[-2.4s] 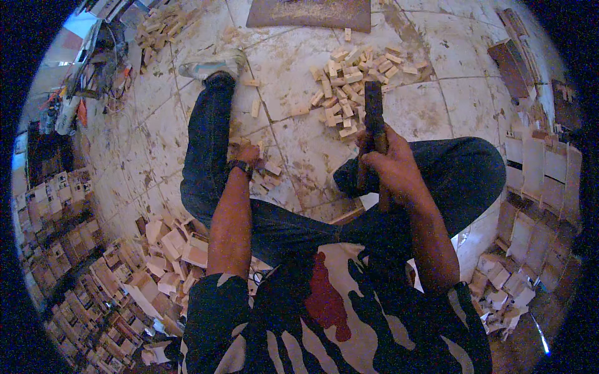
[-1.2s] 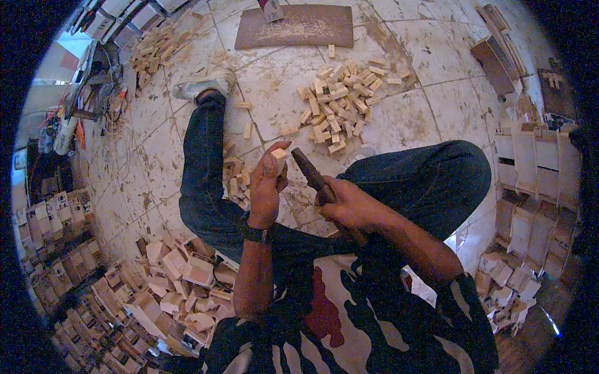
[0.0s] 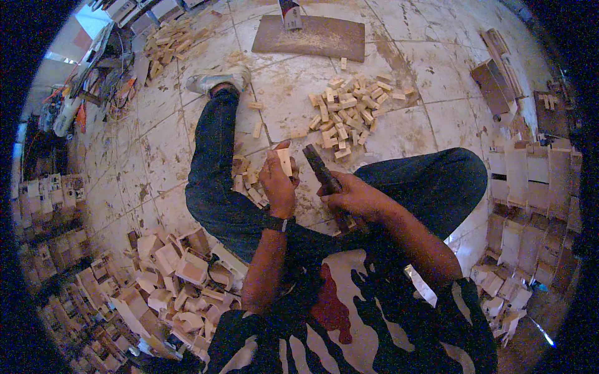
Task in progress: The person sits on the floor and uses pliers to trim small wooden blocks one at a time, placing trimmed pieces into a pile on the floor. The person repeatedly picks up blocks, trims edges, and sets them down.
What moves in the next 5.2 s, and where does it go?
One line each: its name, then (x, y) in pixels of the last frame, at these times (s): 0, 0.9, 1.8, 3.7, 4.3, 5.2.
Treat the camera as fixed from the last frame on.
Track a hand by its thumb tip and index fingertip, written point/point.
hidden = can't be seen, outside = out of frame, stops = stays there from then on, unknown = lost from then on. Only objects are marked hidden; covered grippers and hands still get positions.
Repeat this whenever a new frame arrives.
dark metal pliers: (326, 178) (321, 179) (323, 179) (374, 136) (346, 152) (325, 171)
left hand: (270, 153)/(289, 146) (276, 153)/(295, 149) (282, 155)/(297, 150) (274, 189)/(275, 186) (290, 146)/(288, 150) (302, 145)/(289, 145)
right hand: (322, 202)/(318, 187) (325, 209)/(315, 189) (328, 210)/(317, 190) (356, 160)/(358, 146) (341, 178)/(340, 164) (322, 199)/(319, 186)

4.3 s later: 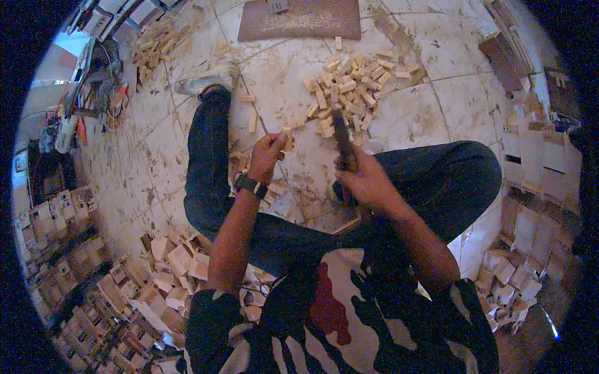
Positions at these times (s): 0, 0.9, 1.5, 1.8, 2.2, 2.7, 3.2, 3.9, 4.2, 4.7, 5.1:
dark metal pliers: (344, 145) (322, 169) (327, 165) (325, 162) (321, 158) (317, 176) (320, 176) (324, 169) (329, 169) (376, 126) (384, 127)
small wooden block: (287, 140) (291, 140) (289, 163) (292, 165) (282, 165) (282, 168) (285, 165) (287, 165) (285, 165) (295, 159) hidden
left hand: (286, 139)/(286, 144) (295, 144)/(280, 144) (294, 154)/(291, 143) (295, 153)/(292, 148) (285, 153)/(276, 146) (284, 155)/(277, 148) (290, 154)/(283, 148) (292, 154)/(285, 149) (287, 153)/(282, 148) (296, 148)/(297, 143) (294, 134)/(286, 130)
right hand: (340, 175)/(339, 159) (319, 201)/(317, 186) (329, 188)/(332, 174) (335, 183)/(337, 168) (338, 168)/(333, 151) (320, 208)/(312, 187) (326, 213)/(313, 187) (338, 193)/(331, 169) (331, 192)/(330, 168) (358, 157)/(358, 140) (365, 153)/(370, 127)

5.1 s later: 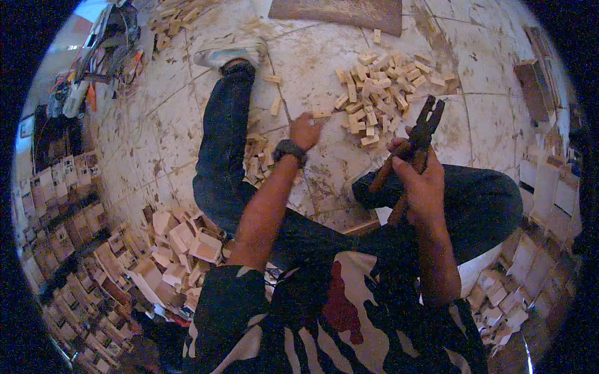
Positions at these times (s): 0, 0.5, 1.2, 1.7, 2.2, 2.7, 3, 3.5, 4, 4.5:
dark metal pliers: (419, 138) (398, 143) (396, 145) (392, 146) (391, 146) (389, 147) (388, 148) (385, 148) (362, 151) (357, 161)
small wooden block: (276, 106) (276, 106) (276, 106) (276, 106) (276, 106) (276, 106) (300, 101) (288, 91) (321, 100) (350, 125)
left hand: (318, 123)/(309, 117) (284, 147)/(281, 143) (260, 111)/(255, 110) (285, 106)/(283, 104) (290, 108)/(288, 104) (292, 107)/(291, 104) (299, 109)/(292, 99) (292, 102)/(281, 91) (319, 113)/(303, 91) (333, 132)/(325, 110)
right hand: (396, 162)/(405, 135) (379, 169)/(384, 151) (377, 171)/(383, 151) (377, 170)/(380, 154) (376, 175)/(381, 151) (376, 175)/(380, 153) (374, 176)/(379, 155) (371, 175)/(375, 157) (354, 180)/(357, 158) (346, 192)/(346, 169)

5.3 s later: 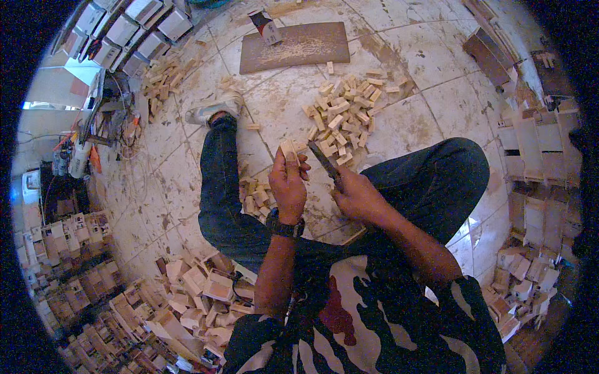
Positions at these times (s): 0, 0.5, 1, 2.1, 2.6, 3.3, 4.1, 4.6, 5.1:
dark metal pliers: (329, 168) (324, 164) (326, 169) (320, 177) (322, 174) (323, 175) (321, 169) stops
small wooden block: (289, 151) (290, 158) (278, 158) (284, 158) (284, 158) (287, 157) (288, 156) (288, 157) (284, 162)
left hand: (293, 152)/(296, 148) (298, 162)/(291, 154) (284, 160)/(286, 156) (290, 162)/(286, 154) (289, 159)/(287, 149) (292, 162)/(284, 151) (289, 163)/(279, 154) (289, 164)/(277, 154) (281, 162)/(291, 160)
right hand: (334, 192)/(335, 172) (339, 174)/(340, 160) (326, 190)/(326, 172) (325, 203)/(321, 186) (322, 200)/(317, 181) (326, 203)/(319, 183) (336, 187)/(328, 164) (326, 195)/(321, 167) (329, 189)/(321, 159)

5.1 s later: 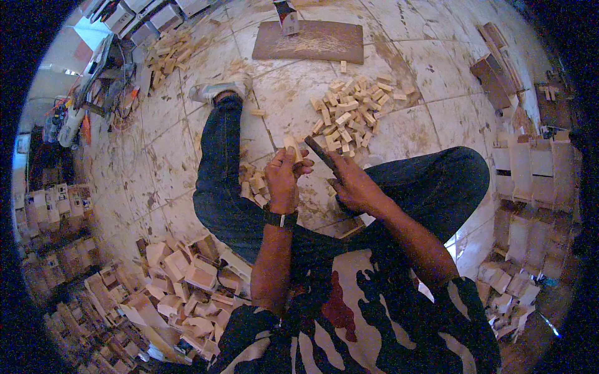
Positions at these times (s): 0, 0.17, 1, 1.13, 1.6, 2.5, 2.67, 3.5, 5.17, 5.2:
small wooden block: (293, 149) (294, 150) (292, 150) (292, 150) (297, 152) (285, 147) (288, 150) (299, 159) (295, 162) (294, 160)
left hand: (290, 148)/(299, 148) (292, 148)/(300, 150) (287, 148)/(296, 150) (286, 148)/(295, 151) (288, 148)/(297, 153) (287, 146)/(296, 151) (283, 149)/(295, 153) (289, 153)/(297, 154) (288, 159)/(298, 161) (287, 158)/(297, 160)
right hand: (333, 182)/(330, 151) (335, 181)/(331, 151) (333, 187)/(324, 155) (333, 186)/(323, 156) (331, 187)/(325, 157) (331, 184)/(329, 158) (333, 179)/(330, 153) (340, 166)/(328, 141) (338, 176)/(330, 148) (337, 175)/(329, 148)

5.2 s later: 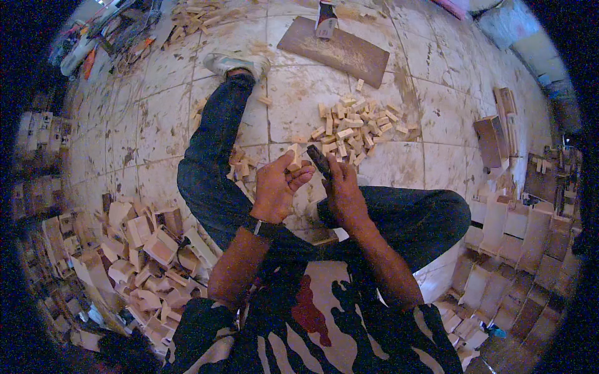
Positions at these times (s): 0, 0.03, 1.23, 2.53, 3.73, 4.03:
dark metal pliers: (322, 165) (322, 161) (372, 157) (449, 160) (377, 165) (370, 165)
left hand: (288, 152)/(297, 157) (288, 151)/(296, 156) (298, 154)/(296, 149) (251, 155)/(243, 151) (246, 168)/(236, 166) (253, 148)/(250, 156)
right hand: (328, 182)/(330, 154) (328, 181)/(330, 153) (354, 165)/(359, 154) (442, 158)/(445, 145) (364, 179)/(367, 173) (357, 180)/(362, 171)

